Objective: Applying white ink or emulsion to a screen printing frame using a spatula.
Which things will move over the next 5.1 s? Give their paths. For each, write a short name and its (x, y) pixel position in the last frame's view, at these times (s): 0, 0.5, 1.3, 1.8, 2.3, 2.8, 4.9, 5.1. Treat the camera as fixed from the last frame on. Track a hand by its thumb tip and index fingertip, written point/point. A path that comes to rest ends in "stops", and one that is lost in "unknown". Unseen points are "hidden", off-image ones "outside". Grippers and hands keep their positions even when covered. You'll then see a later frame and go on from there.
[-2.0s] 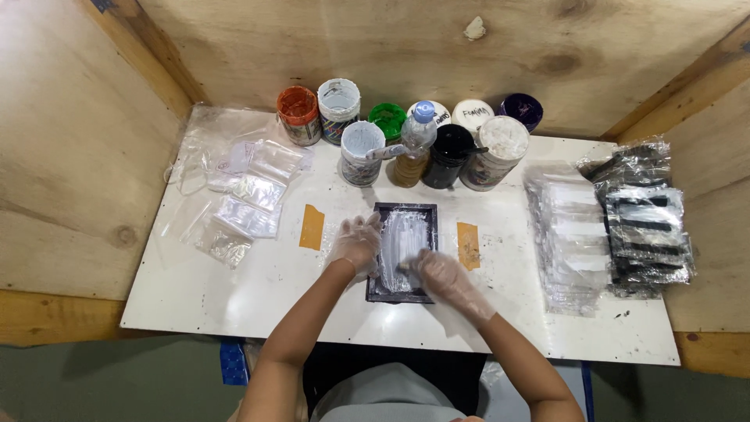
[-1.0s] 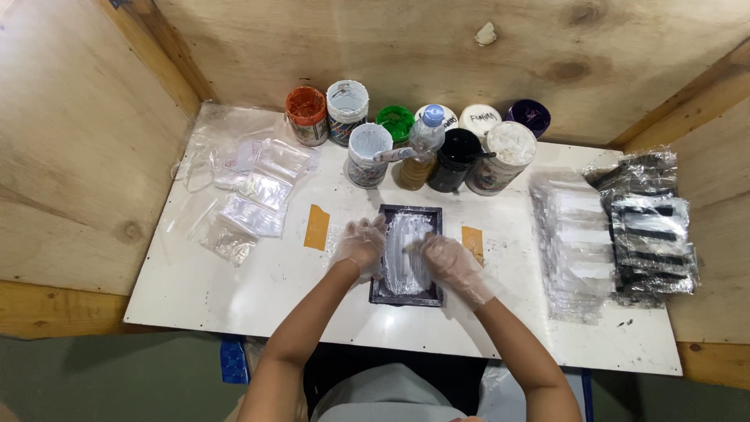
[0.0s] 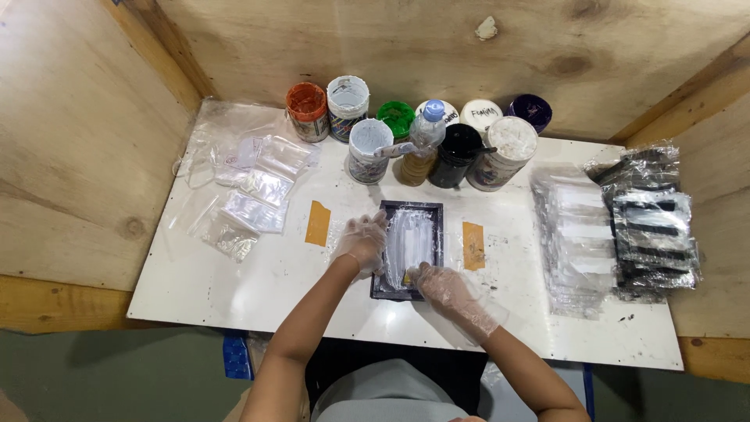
small yellowish squeegee: (409, 278) (408, 255) (410, 279) (408, 232) (410, 248) (410, 274) (414, 203) (414, 203)
left hand: (377, 261)/(388, 219) (372, 250)/(387, 221) (374, 260)/(384, 221) (372, 252)/(385, 223) (375, 249)/(387, 224) (376, 252)/(389, 219) (385, 251)/(376, 235) (386, 245)/(371, 234)
right hand: (421, 278)/(423, 280) (414, 254)/(421, 259) (423, 278)/(431, 281) (422, 233)/(424, 229) (421, 249)/(423, 257) (419, 273)/(424, 280) (452, 232)/(463, 243) (451, 228)/(460, 242)

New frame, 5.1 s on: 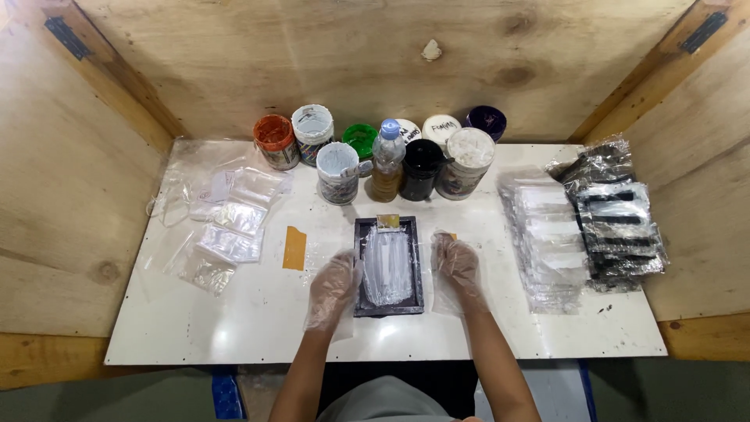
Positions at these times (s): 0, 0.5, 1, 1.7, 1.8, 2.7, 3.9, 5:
black screen printing frame: (388, 266) (389, 266) (386, 264) (322, 259) (332, 258) (353, 261) stops
long ink-stained metal spatula: (356, 171) (356, 171) (356, 171) (356, 171) (356, 171) (356, 171) (356, 171) (350, 157)
left hand: (364, 265)/(349, 256) (366, 274)/(349, 259) (363, 267)/(348, 264) (294, 267)/(287, 258) (306, 267)/(299, 260) (330, 267)/(321, 257) (326, 265)/(307, 246) (326, 259)/(302, 239)
right hand: (427, 242)/(437, 254) (424, 247)/(433, 250) (421, 240)/(434, 256) (422, 242)/(432, 251) (424, 242)/(434, 252) (420, 239)/(434, 257) (427, 232)/(440, 235) (349, 156)/(356, 141)

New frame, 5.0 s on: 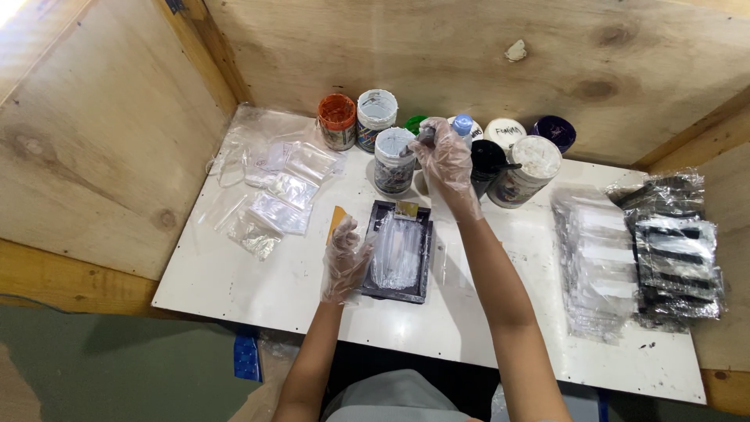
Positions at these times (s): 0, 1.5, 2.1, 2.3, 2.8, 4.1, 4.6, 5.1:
long ink-stained metal spatula: (414, 145) (426, 145) (481, 163) (479, 198) (452, 236) (459, 236) stops
left hand: (369, 242)/(350, 219) (423, 167)/(381, 134) (406, 187)/(361, 139) (392, 212)/(350, 154) (338, 216)/(294, 185) (330, 217)/(294, 188) stops
right hand: (412, 144)/(422, 129) (434, 127)/(447, 126) (530, 167)/(535, 178) (537, 197)/(539, 205) (495, 235)/(501, 237) (513, 233)/(515, 238) (513, 236)/(517, 238) (517, 237)/(520, 236)

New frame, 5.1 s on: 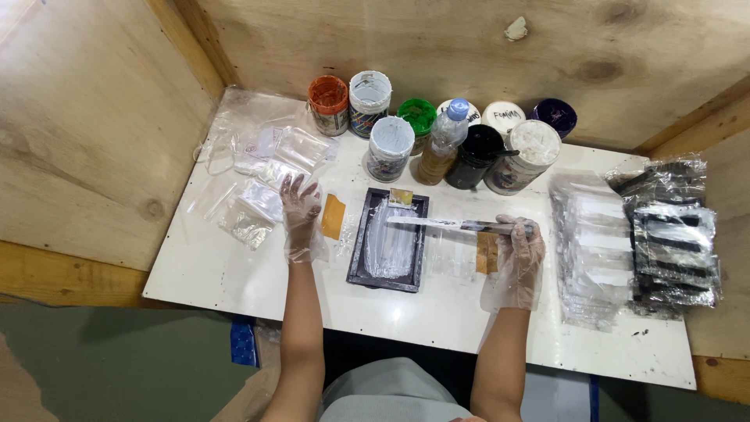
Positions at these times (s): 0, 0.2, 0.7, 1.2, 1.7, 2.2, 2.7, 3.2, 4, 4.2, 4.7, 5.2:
long ink-stained metal spatula: (458, 225) (457, 226) (453, 223) (456, 226) (453, 223) (457, 224) (460, 228) (463, 228) (463, 180) (454, 163) (414, 149) (419, 146)
left hand: (324, 206)/(287, 175) (325, 206)/(288, 176) (322, 207)/(287, 175) (321, 209)/(287, 175) (321, 207)/(287, 175) (322, 207)/(288, 175) (320, 208)/(288, 175) (321, 207)/(288, 174) (323, 209)/(289, 175) (323, 208)/(292, 174) (333, 201)/(300, 173) (337, 210)/(307, 173)
right hand: (517, 227)/(520, 226) (514, 226)/(517, 226) (512, 225)/(513, 225) (514, 225)/(515, 227) (510, 225)/(511, 227) (515, 226)/(514, 228) (517, 230)/(519, 227) (521, 229)/(522, 226) (539, 210)/(529, 203) (504, 178)/(505, 181) (409, 141)/(422, 131) (432, 164)/(450, 151)

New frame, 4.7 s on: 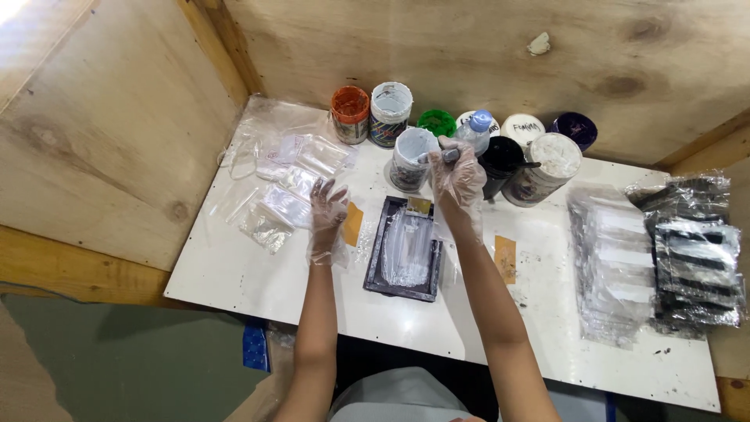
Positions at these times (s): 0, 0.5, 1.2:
right hand: (430, 150)/(444, 140) (451, 173)/(469, 160) (455, 174)/(462, 163)

